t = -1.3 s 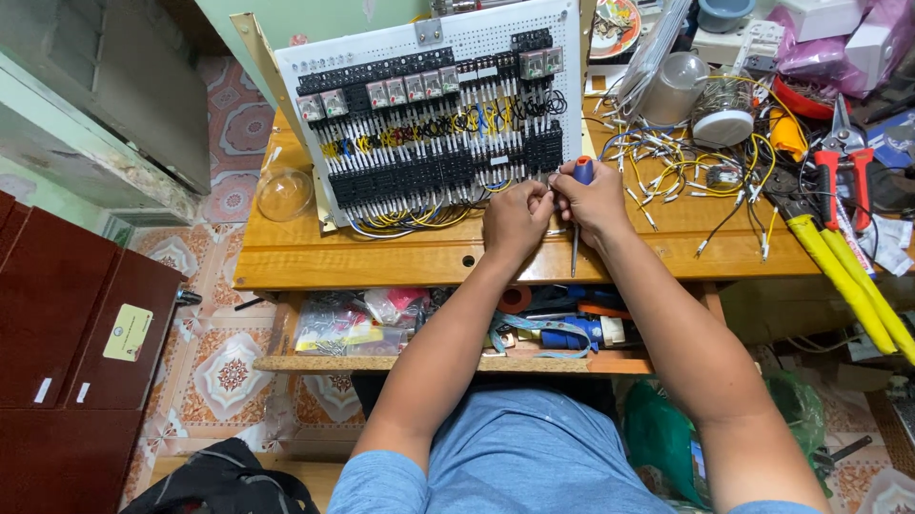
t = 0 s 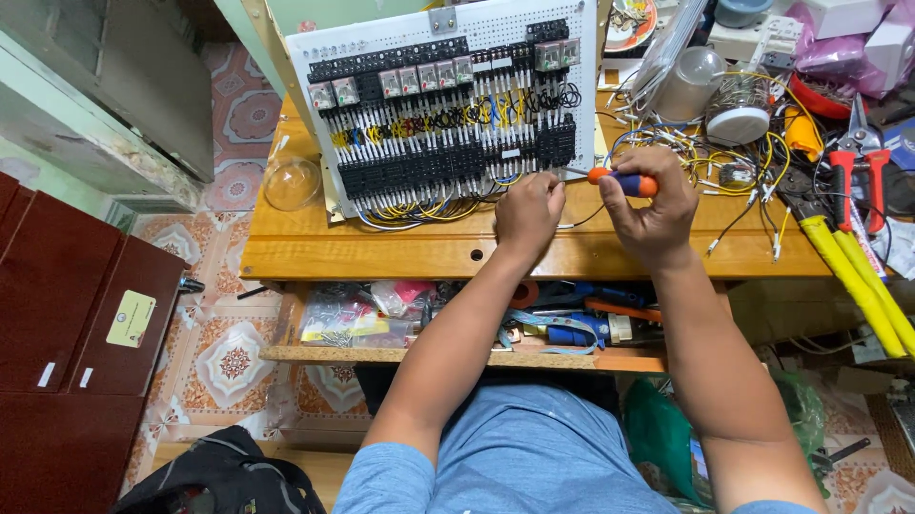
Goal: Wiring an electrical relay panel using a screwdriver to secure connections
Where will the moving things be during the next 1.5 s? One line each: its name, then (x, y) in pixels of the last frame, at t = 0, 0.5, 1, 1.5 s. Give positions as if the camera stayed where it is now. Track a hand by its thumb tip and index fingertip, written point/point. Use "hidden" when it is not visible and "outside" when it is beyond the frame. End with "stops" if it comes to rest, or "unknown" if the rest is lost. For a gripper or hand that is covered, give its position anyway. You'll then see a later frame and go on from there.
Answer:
orange and blue screwdriver: (609, 180) (600, 179) (591, 186) (590, 182)
right hand: (603, 173)/(620, 174) (591, 179)/(609, 177) (594, 201)/(595, 177) (590, 192)/(599, 169)

